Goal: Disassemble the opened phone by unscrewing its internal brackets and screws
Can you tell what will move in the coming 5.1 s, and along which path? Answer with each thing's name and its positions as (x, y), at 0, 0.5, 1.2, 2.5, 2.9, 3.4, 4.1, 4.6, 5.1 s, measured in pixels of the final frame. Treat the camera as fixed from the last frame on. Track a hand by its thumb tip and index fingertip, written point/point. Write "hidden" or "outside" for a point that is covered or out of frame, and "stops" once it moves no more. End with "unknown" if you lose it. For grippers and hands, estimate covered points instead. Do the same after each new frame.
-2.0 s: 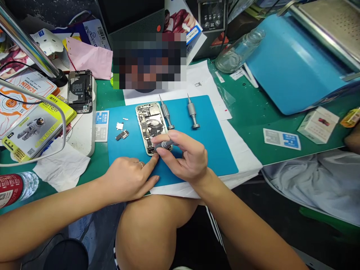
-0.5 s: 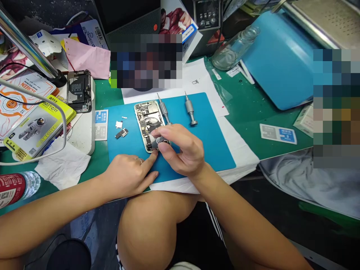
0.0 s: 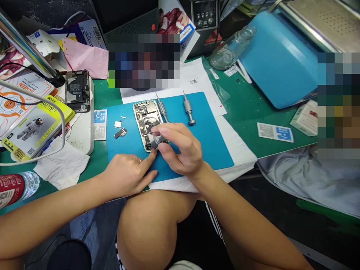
silver precision screwdriver: (158, 140) (158, 141) (158, 139) (165, 134) (166, 131) (168, 130) (163, 132) (163, 132) (168, 129)
left hand: (154, 172)/(152, 156) (154, 171)/(152, 156) (155, 171)/(152, 157) (155, 171)/(153, 155) (156, 171)/(153, 153) (157, 169)/(159, 156) (142, 151)/(142, 148) (142, 148)/(141, 148) (140, 146)/(141, 147)
right hand: (157, 147)/(161, 133) (153, 147)/(161, 134) (156, 145)/(158, 128) (161, 142)/(174, 119) (161, 140)/(172, 113) (159, 140)/(175, 113) (154, 144)/(167, 119) (154, 144)/(166, 119) (157, 140)/(172, 115)

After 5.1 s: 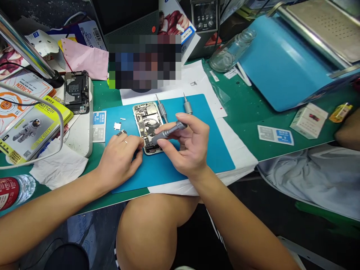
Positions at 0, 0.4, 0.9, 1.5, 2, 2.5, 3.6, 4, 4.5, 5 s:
silver precision screwdriver: (169, 132) (173, 129) (174, 127) (192, 109) (170, 110) (168, 112) (186, 104) stops
dark gray precision screwdriver: (162, 110) (162, 110) (162, 110) (162, 110) (162, 110) (162, 110) (192, 139) (187, 143) (171, 135) (170, 135)
left hand: (140, 148)/(141, 150) (141, 152)/(142, 148) (145, 155)/(146, 154) (152, 173)/(156, 160) (151, 172)/(155, 160) (151, 172)/(155, 160) (150, 172)/(152, 163) (152, 171)/(154, 159) (152, 169)/(153, 152) (153, 169)/(154, 153)
right hand: (158, 143)/(174, 117) (164, 139)/(179, 113) (163, 137)/(180, 110) (190, 111)/(192, 115) (173, 125)/(162, 117) (170, 129)/(165, 130) (185, 148)/(194, 123) (173, 148)/(193, 124) (166, 137)/(178, 118) (164, 138)/(173, 117)

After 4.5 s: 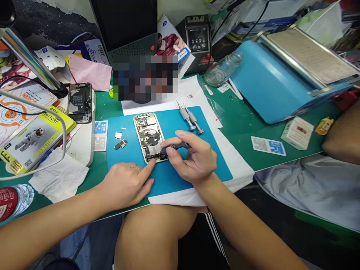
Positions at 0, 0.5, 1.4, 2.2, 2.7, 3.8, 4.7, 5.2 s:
dark gray precision screwdriver: (173, 148) (171, 148) (167, 147) (166, 149) (166, 150) (169, 147) (174, 145) (178, 142)
right hand: (167, 148)/(179, 132) (165, 149)/(175, 131) (161, 152)/(171, 135) (164, 153)/(169, 137) (163, 153)/(171, 137) (164, 152)/(174, 132) (167, 151)/(181, 132) (170, 147)/(186, 124)

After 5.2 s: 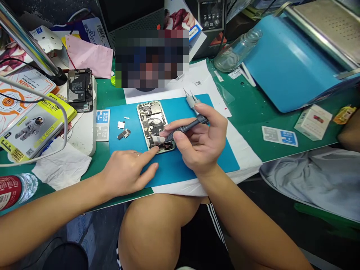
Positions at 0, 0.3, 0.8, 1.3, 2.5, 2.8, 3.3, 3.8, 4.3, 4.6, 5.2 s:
dark gray precision screwdriver: (183, 129) (182, 129) (181, 131) (183, 130) (184, 122) (184, 124) (168, 140) (164, 139) (160, 140) (172, 127) (199, 101)
left hand: (156, 163)/(157, 148) (156, 162)/(157, 150) (156, 164)/(157, 153) (155, 158)/(155, 145) (139, 148)/(139, 138) (135, 147)/(141, 137) (150, 168)/(152, 153) (150, 167)/(152, 154) (150, 168)/(153, 155) (150, 167)/(151, 156) (151, 169)/(157, 154)
right hand: (174, 135)/(194, 108) (172, 134)/(185, 110) (171, 136)/(184, 113) (174, 136)/(190, 109) (176, 128)/(192, 100) (175, 130)/(192, 104) (157, 146)/(173, 130) (156, 146)/(170, 128) (156, 146)/(160, 128) (153, 145)/(142, 137) (192, 105)/(189, 89)

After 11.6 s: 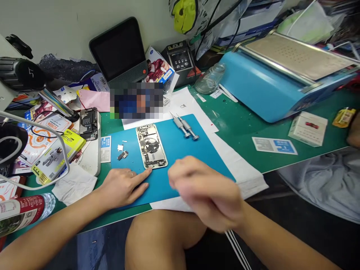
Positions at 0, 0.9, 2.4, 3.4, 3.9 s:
dark gray precision screwdriver: hidden (157, 149) (147, 156) hidden hidden
right hand: (181, 181)/(173, 181) (151, 159)/(149, 140) (144, 160)/(140, 149) (143, 161)/(134, 152) (143, 161)/(136, 150)

